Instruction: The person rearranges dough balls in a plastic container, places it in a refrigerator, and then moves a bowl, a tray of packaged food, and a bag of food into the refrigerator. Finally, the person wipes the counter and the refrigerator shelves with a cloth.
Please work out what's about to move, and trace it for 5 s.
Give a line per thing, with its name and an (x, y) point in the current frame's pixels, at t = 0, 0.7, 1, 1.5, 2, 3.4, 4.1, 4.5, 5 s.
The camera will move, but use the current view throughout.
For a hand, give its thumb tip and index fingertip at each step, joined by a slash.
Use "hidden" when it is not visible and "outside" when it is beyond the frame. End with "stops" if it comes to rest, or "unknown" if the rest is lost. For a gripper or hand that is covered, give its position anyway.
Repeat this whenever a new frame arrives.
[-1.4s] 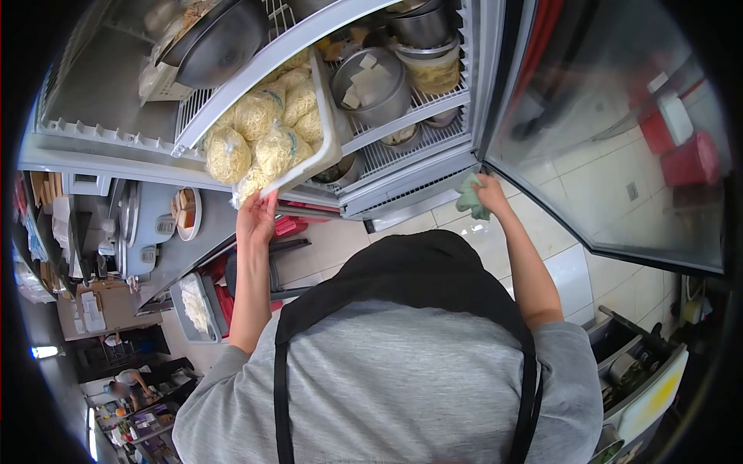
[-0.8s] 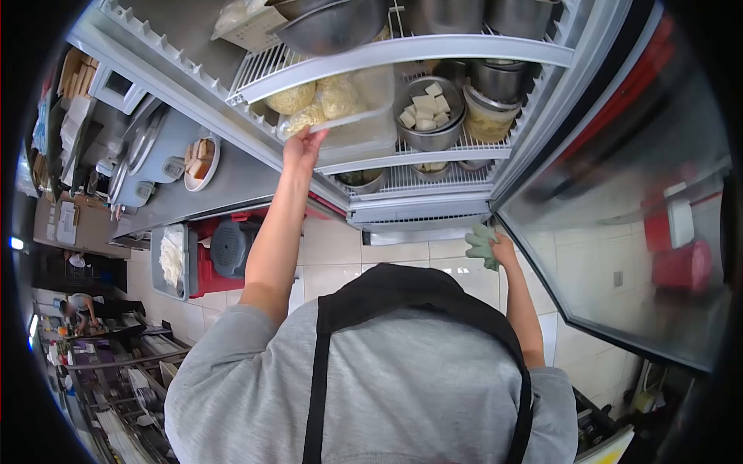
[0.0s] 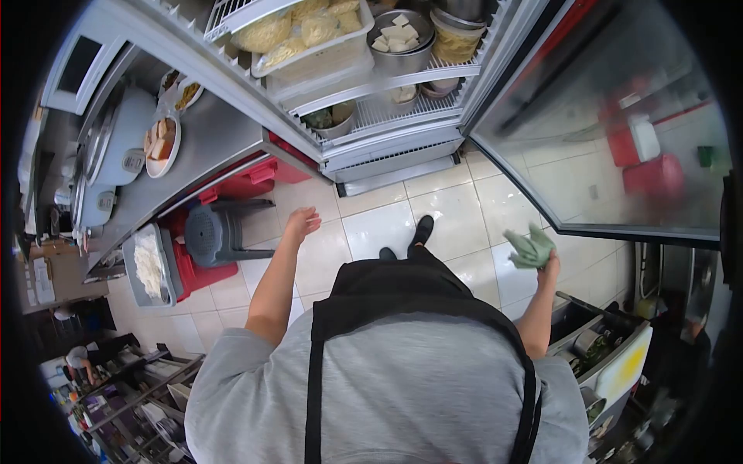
green cleaning cloth: (529, 248) (675, 247) (678, 241) hidden hidden (226, 272) (141, 209) (124, 216) (113, 240)
glass refrigerator door: (604, 128) (654, 83) (664, 60) (685, 143) (671, 222) (249, 63) (249, 63) hidden hidden
left hand: (312, 204)/(313, 206) (343, 287)/(340, 290) (363, 293)/(357, 293) (334, 331)/(332, 337) (315, 333)/(313, 333) (275, 363)/(279, 365) (236, 379)/(240, 380) (223, 371)/(229, 374) (188, 357)/(193, 360)
right hand: (554, 244)/(547, 242) (696, 246)/(691, 229) (697, 241)/(692, 226) unknown

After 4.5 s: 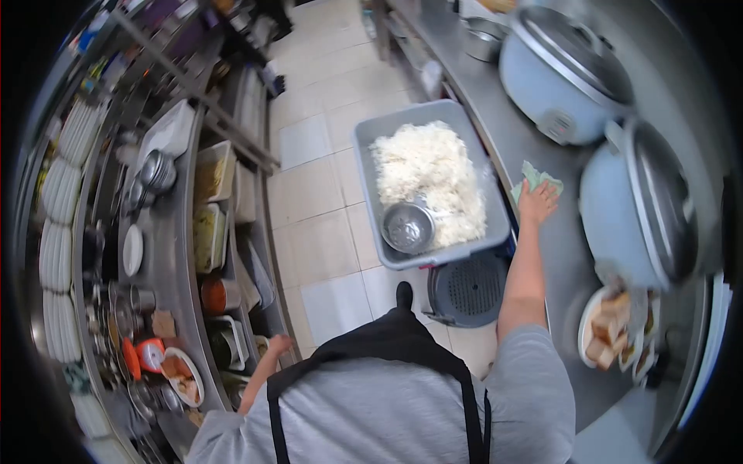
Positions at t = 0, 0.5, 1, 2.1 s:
green cleaning cloth: (536, 184) (479, 106) (523, 184) (462, 72)
left hand: (295, 339)/(290, 339) (303, 300)/(298, 300) (260, 264)/(257, 265) (264, 147)/(262, 149)
right hand: (527, 180)/(550, 181) (468, 109)/(473, 94) (521, 185)/(529, 175) (447, 75)/(460, 73)

